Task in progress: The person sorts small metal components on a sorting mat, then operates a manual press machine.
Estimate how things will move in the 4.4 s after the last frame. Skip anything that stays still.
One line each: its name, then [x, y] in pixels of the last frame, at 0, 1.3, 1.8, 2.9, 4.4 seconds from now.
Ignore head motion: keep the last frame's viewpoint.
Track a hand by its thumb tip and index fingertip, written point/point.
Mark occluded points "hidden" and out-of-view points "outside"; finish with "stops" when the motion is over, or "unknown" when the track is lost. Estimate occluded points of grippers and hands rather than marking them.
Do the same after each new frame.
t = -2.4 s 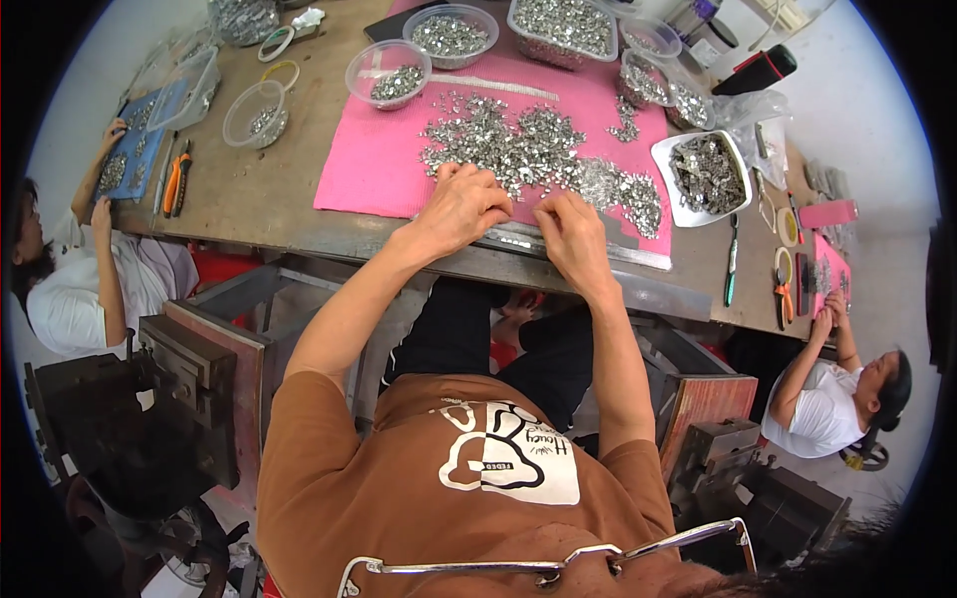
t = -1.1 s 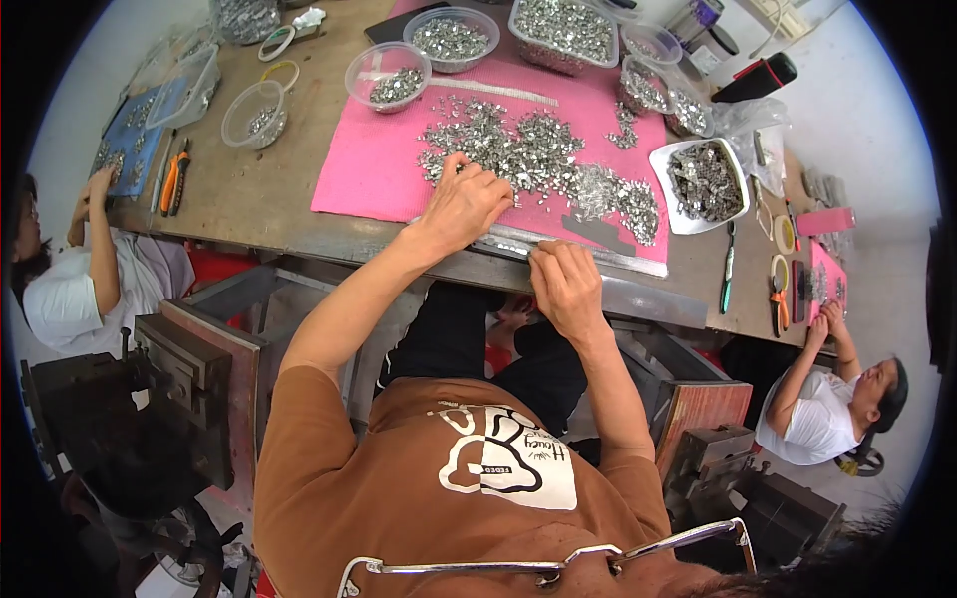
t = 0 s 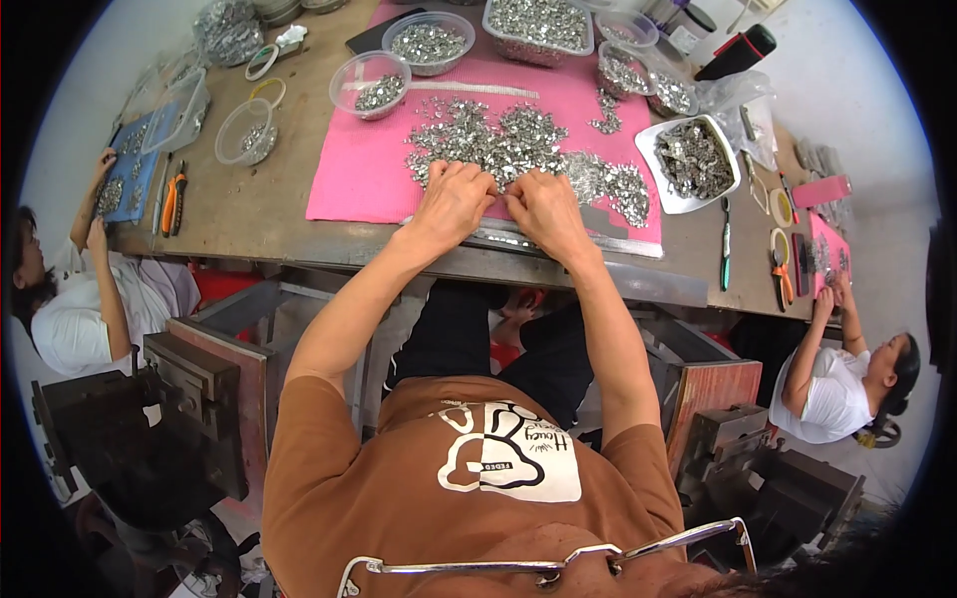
left hand: [490, 199]/[489, 193] [509, 241]/[507, 233] stops
right hand: [511, 199]/[519, 197] [538, 244]/[544, 240] [533, 245]/[540, 242] [525, 207]/[532, 208] [539, 258]/[539, 236]

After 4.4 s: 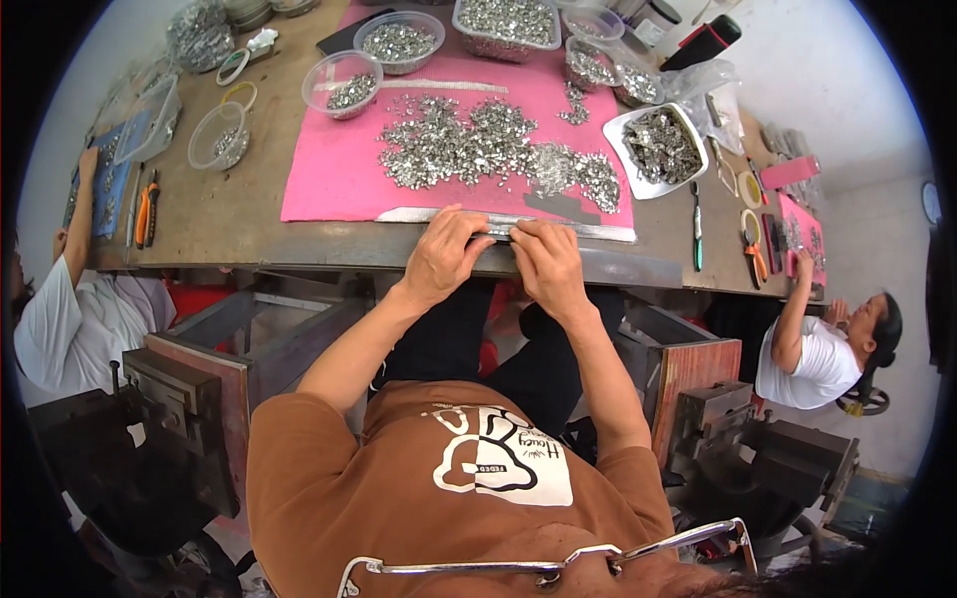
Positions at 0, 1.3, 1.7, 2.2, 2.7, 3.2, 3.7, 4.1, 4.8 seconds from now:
long hinged metal jig: [501, 232] [715, 418] [711, 415] [718, 424] [720, 427] [722, 425] [721, 426] [718, 428] [710, 435]
left hand: [486, 238]/[481, 224] [719, 386]/[732, 384] [721, 409]/[729, 401] [681, 442]/[720, 408] [687, 448]/[725, 420] [689, 447]/[726, 417] [690, 444]/[727, 416] [691, 439]/[728, 409] [710, 420]/[729, 415]
right hand: [516, 247]/[516, 226] [680, 435]/[692, 451] [705, 488]/[720, 498] [686, 596]/outside outside outside outside outside outside

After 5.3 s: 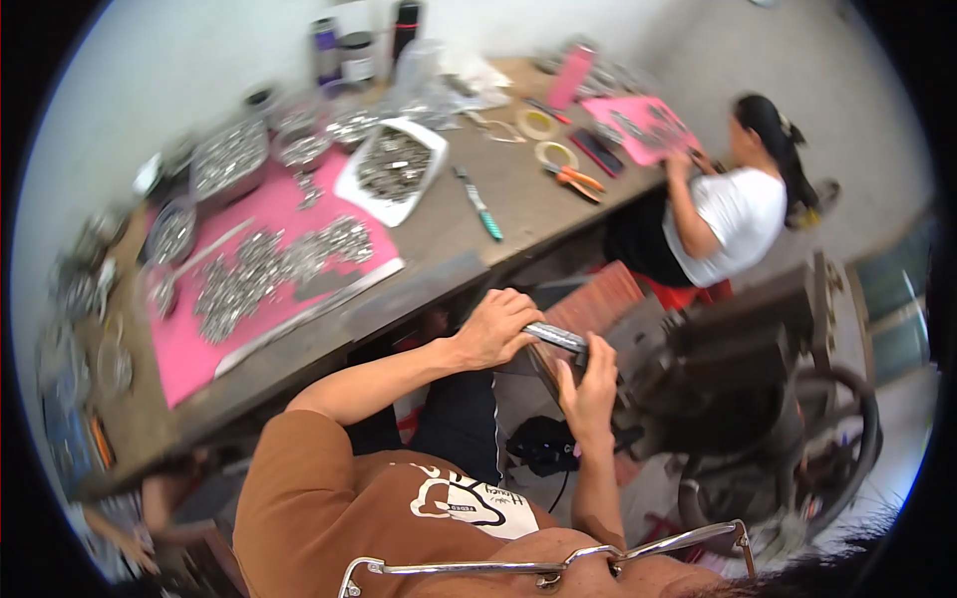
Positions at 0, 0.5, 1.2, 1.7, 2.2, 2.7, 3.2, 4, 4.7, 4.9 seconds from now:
long hinged metal jig: [553, 336] [332, 337] [320, 328] [301, 340] stops
left hand: [533, 342]/[537, 322] [317, 357]/[307, 341] [306, 341]/[298, 324] [273, 384]/[267, 372] [299, 357]/[265, 329] [280, 315]/[278, 309] [285, 302]/[285, 300] [288, 303]/[287, 301] [269, 342]/[268, 340] [272, 352]/[268, 349]
right hand: [565, 362]/[589, 335] [369, 334]/[358, 314] [335, 333]/[334, 295] [332, 334]/[331, 304] [333, 315]/[320, 307] [383, 223]/[374, 208] [371, 279]/[356, 265] [380, 276]/[372, 271] [368, 265]/[371, 263] [353, 283]/[356, 280]

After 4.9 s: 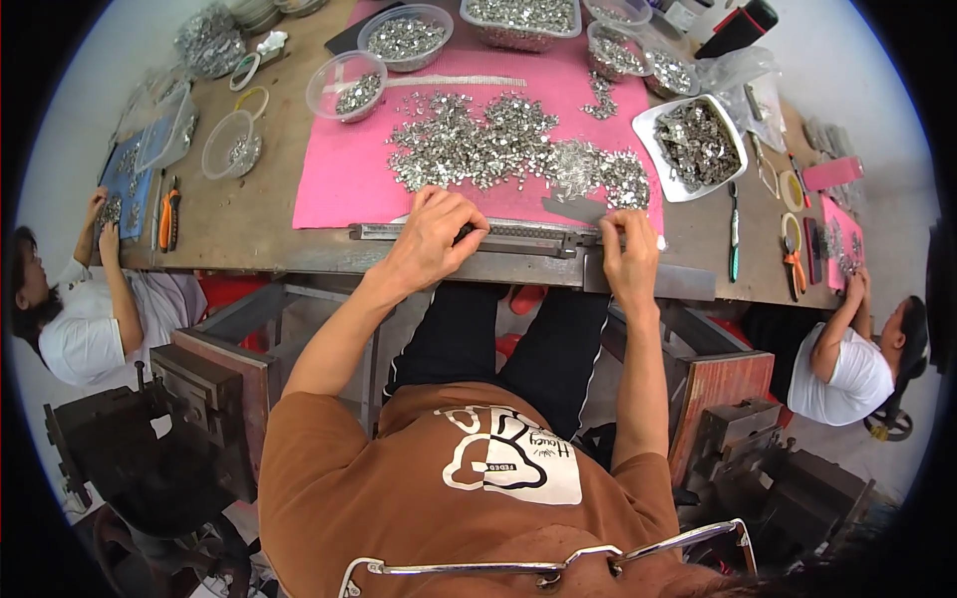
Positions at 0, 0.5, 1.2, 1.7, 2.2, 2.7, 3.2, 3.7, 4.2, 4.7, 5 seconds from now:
long hinged metal jig: [508, 238] [512, 233] [548, 236] [548, 236] [548, 236] [548, 236] [548, 236] [548, 236] [556, 242] [536, 240] [525, 236]
left hand: [479, 232]/[477, 226] [487, 230]/[483, 217] [596, 202]/[598, 195] [603, 205]/[603, 200] [560, 208]/[560, 206] [535, 238]/[536, 230] [596, 212]/[599, 209] [602, 210]/[604, 209] [526, 227]/[527, 223] [534, 203]/[534, 199] [584, 203]/[583, 199]
right hand: [606, 223]/[612, 223] [558, 238]/[564, 234] [626, 212]/[627, 200] [629, 227]/[629, 218] [614, 217]/[616, 213] [621, 222]/[622, 219] [614, 217]/[618, 213] [621, 218]/[626, 215] [573, 235]/[578, 229] [551, 239]/[552, 229] [616, 227]/[617, 217]

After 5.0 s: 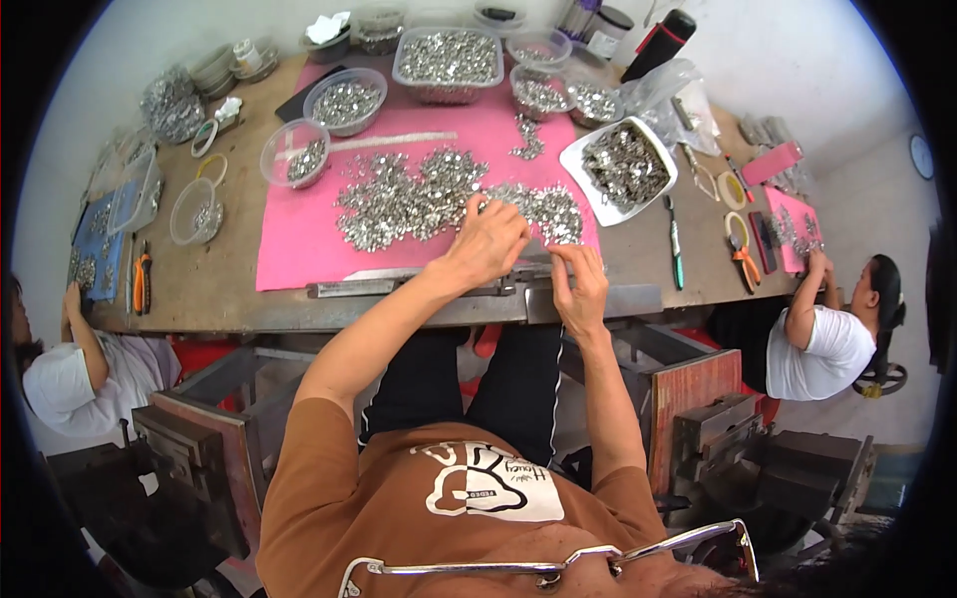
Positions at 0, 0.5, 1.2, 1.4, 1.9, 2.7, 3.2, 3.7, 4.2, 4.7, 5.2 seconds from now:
long hinged metal jig: [449, 281] [449, 281] [449, 281] [449, 281] [449, 281] [456, 278] [444, 279] [433, 284] stops
left hand: [523, 240]/[521, 236] [470, 260]/[474, 254] [449, 276]/[452, 269] [449, 276]/[452, 269] [448, 275]/[451, 268] [450, 275]/[453, 267] [422, 264]/[406, 228] [482, 298]/[465, 253] [396, 246]/[393, 242] [404, 241]/[403, 237] [403, 239]/[403, 236]
right hand: [555, 257]/[554, 249] [540, 182]/[538, 180] [527, 178]/[532, 180] [527, 179]/[533, 182] [536, 246]/[537, 245] [508, 277]/[509, 273] [510, 272]/[510, 265] [511, 269]/[511, 264] [459, 243]/[456, 239] stops

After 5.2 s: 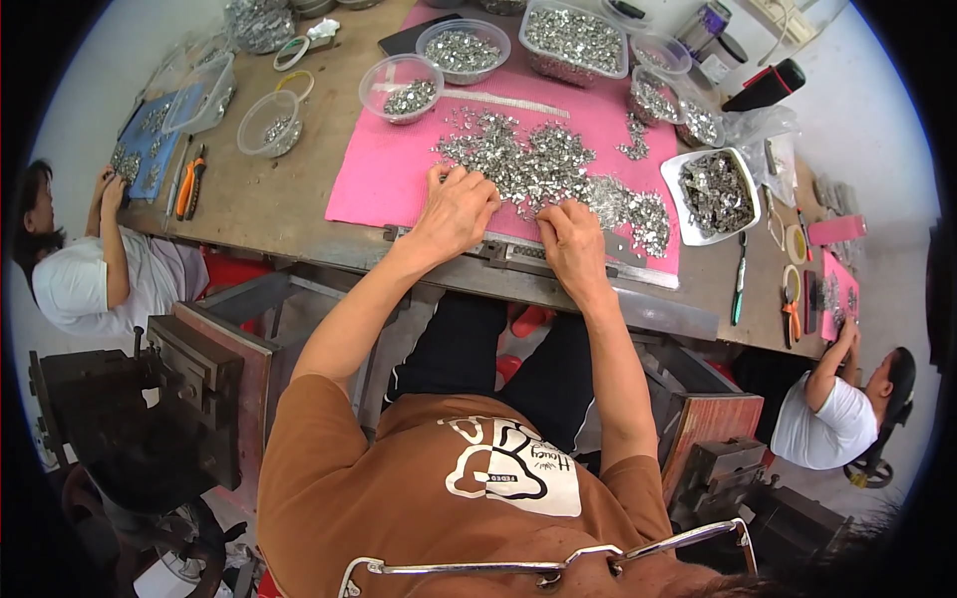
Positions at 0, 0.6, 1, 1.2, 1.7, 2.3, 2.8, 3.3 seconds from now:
left hand: [491, 204]/[491, 201] [507, 245]/[506, 241] [521, 254]/[517, 248] [518, 252]/[518, 246] [504, 228]/[510, 203] [502, 234]/[509, 204] [483, 215]/[491, 196] [463, 213]/[471, 200]
right hand: [541, 221]/[544, 218] [543, 222]/[547, 219] [543, 250]/[548, 243] [538, 259]/[541, 254] [531, 226]/[522, 211] [542, 229]/[530, 215] [531, 229]/[521, 216] [531, 220]/[521, 204]

